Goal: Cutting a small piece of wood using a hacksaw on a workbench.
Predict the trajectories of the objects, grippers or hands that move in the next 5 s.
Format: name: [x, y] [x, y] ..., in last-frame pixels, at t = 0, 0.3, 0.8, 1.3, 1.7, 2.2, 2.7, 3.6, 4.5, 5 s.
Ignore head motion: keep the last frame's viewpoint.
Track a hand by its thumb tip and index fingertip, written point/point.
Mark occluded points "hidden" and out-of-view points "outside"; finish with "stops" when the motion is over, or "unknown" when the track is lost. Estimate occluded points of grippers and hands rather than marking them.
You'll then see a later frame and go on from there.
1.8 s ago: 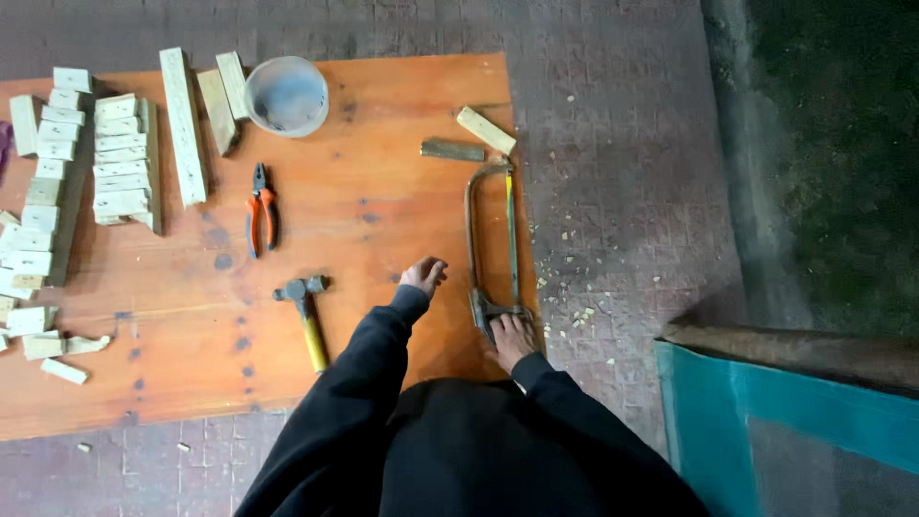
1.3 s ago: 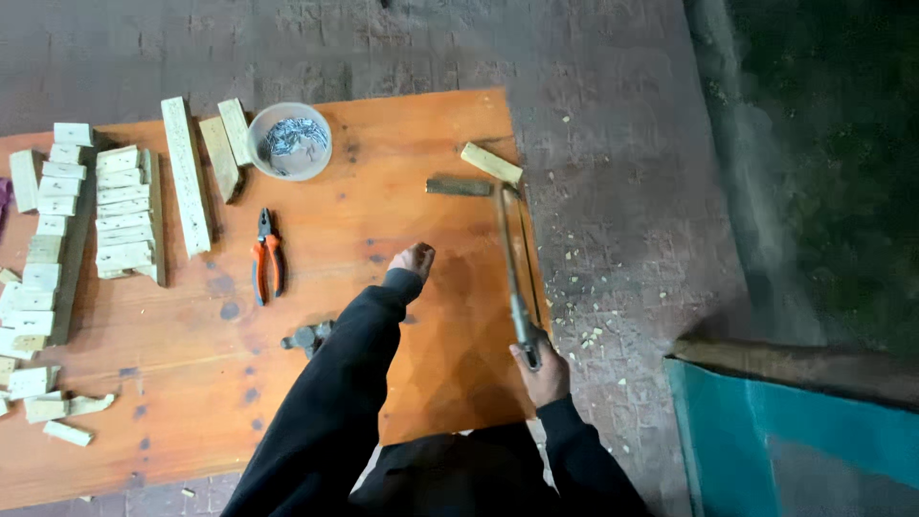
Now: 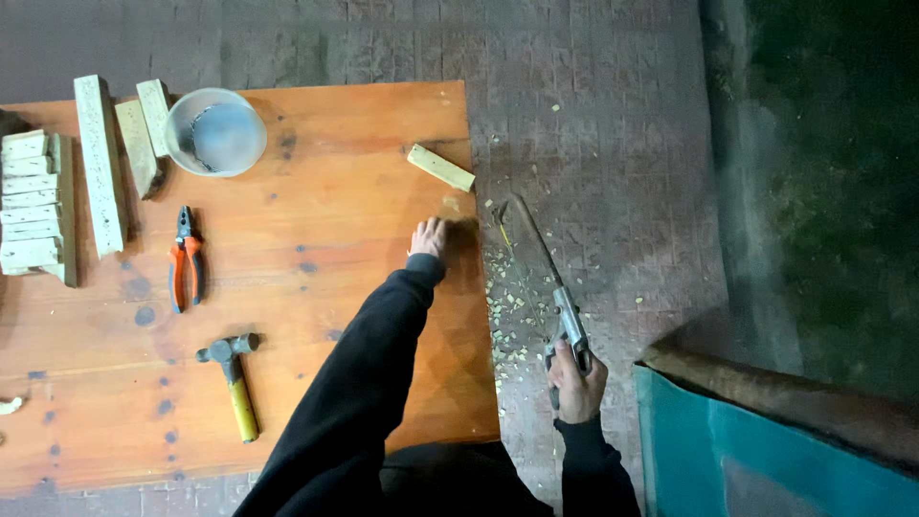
hacksaw: [554, 283] [549, 277] [526, 262] [519, 256] [516, 252] [515, 256] [513, 255] [506, 219] [493, 182] [513, 232]
small dark wood piece: [451, 228] [467, 246] [467, 234] stops
left hand: [445, 268]/[445, 223] [457, 268]/[460, 245] [460, 240]/[461, 227] [471, 239]/[453, 224] [467, 236]/[455, 225] [468, 236]/[454, 222] [468, 236]/[455, 222] [471, 242]/[453, 237] stops
right hand: [559, 344]/[556, 354] [551, 321]/[547, 362] [525, 308]/[522, 343] [521, 313]/[520, 337] [518, 310]/[514, 332] [517, 319]/[511, 338] [514, 318]/[510, 340] [510, 254]/[504, 268] [491, 225]/[489, 237] [511, 280]/[511, 305]

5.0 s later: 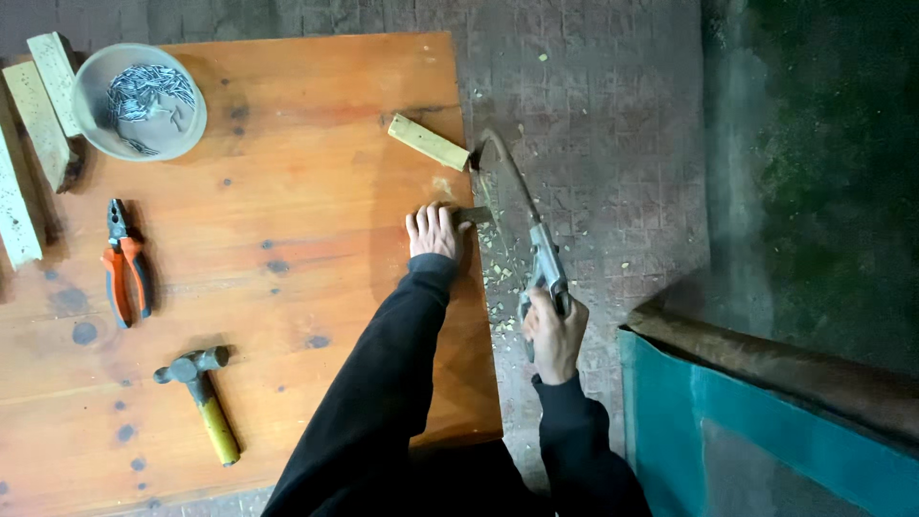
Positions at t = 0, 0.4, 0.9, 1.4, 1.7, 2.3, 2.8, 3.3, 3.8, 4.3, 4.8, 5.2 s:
hacksaw: [534, 233] [532, 250] [535, 254] [541, 261] [540, 261] [492, 164] [525, 240] [500, 164] [520, 221] [495, 160] [523, 222] [500, 166]
right hand: [531, 288]/[534, 319] [527, 312]/[530, 344] [533, 319]/[533, 356] [537, 325]/[538, 351] [537, 326]/[540, 357] [493, 205]/[489, 216] [520, 303]/[518, 335] [496, 211]/[496, 224] [510, 279]/[507, 305] [495, 199]/[493, 211] [513, 280]/[512, 306] [495, 199]/[491, 212]

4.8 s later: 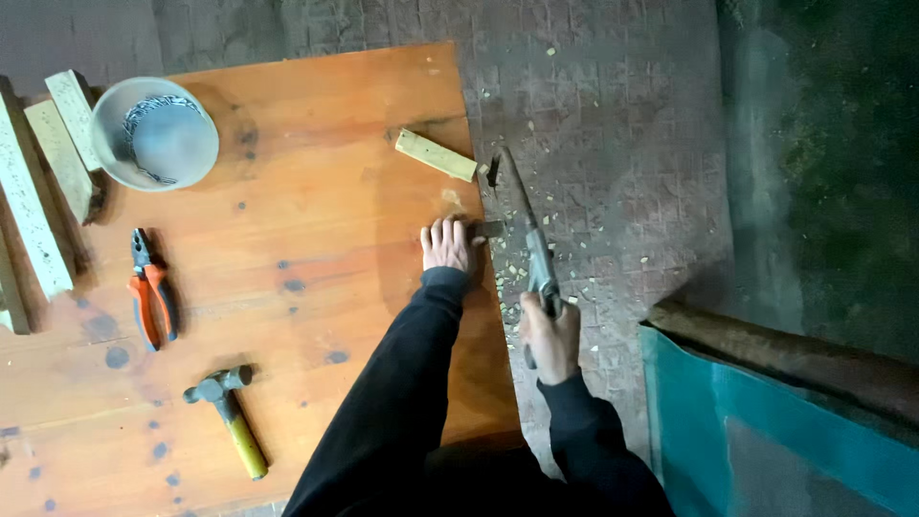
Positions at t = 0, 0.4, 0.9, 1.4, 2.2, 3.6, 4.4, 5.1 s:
hacksaw: [531, 238] [507, 177] [536, 251] [509, 175] [516, 181] [541, 250] [544, 267] [531, 239]
right hand: [523, 297]/[523, 324] [503, 210]/[500, 223] [530, 317]/[531, 349] [505, 218]/[504, 234] [513, 220]/[515, 240] [537, 309]/[541, 343] [542, 336]/[544, 366] [521, 299]/[523, 323]

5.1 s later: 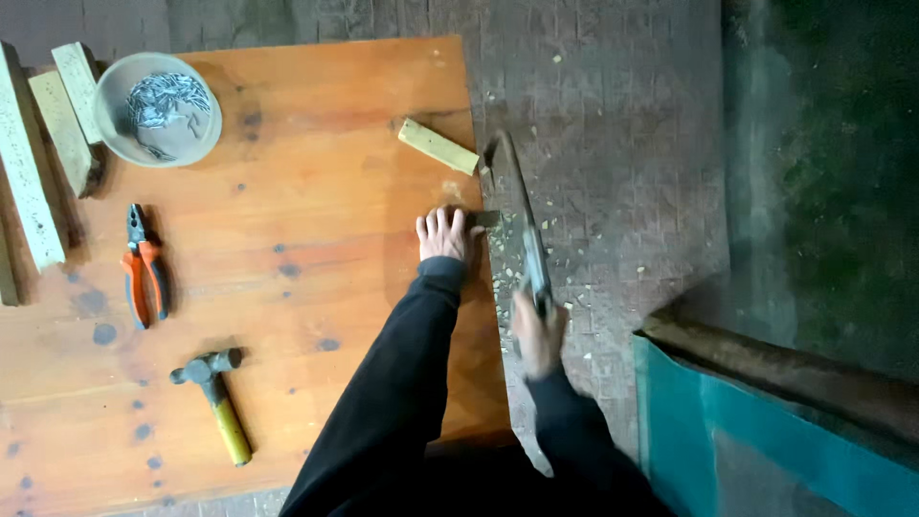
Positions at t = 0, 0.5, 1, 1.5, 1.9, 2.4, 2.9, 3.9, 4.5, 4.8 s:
hacksaw: [527, 233] [511, 175] [537, 258] [524, 223] [528, 255] [548, 241] [509, 178] [508, 179] [548, 252] [507, 179]
right hand: [514, 292]/[515, 316] [504, 209]/[505, 222] [526, 322]/[528, 367] [510, 277]/[513, 298] [515, 318]/[519, 353] [550, 273]/[557, 306] [508, 208]/[512, 224] [507, 199]/[514, 221] [547, 304]/[551, 332] [502, 198]/[508, 215]

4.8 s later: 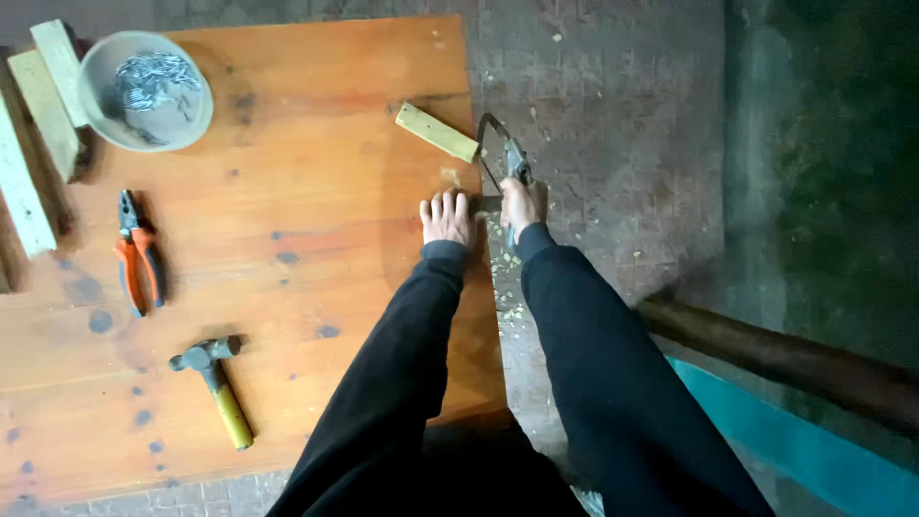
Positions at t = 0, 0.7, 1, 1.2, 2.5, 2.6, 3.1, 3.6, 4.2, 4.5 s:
hacksaw: [505, 164] [545, 240] [510, 166] [510, 171] [545, 265] [549, 260] [515, 164] [559, 262] [516, 190] [546, 266]
right hand: [500, 182]/[506, 200] [537, 291]/[546, 321] [503, 185]/[506, 207] [502, 217]/[502, 234] [538, 342]/[544, 374] [544, 334]/[548, 362] [508, 217]/[507, 238] [554, 326]/[562, 370] [498, 237]/[506, 243] [539, 340]/[540, 365]

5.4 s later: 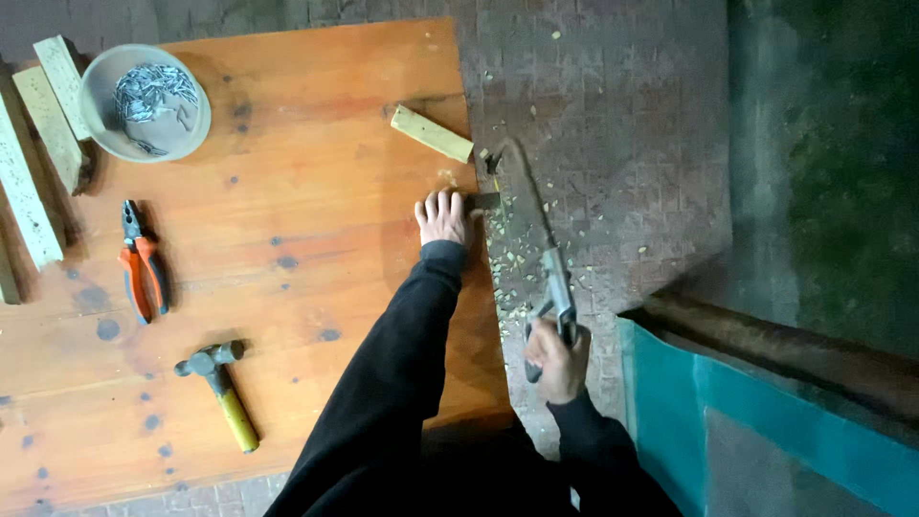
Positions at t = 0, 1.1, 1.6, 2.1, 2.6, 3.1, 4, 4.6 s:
hacksaw: [543, 256] [520, 182] [535, 251] [536, 249] [518, 184] [525, 170] [546, 180] [531, 227]
right hand: [534, 319]/[541, 358] [519, 228]/[523, 246] [522, 320]/[525, 354] [531, 317]/[543, 356] [514, 228]/[516, 252] [508, 224]/[512, 247] [529, 214]/[536, 239] [529, 294]/[533, 330]

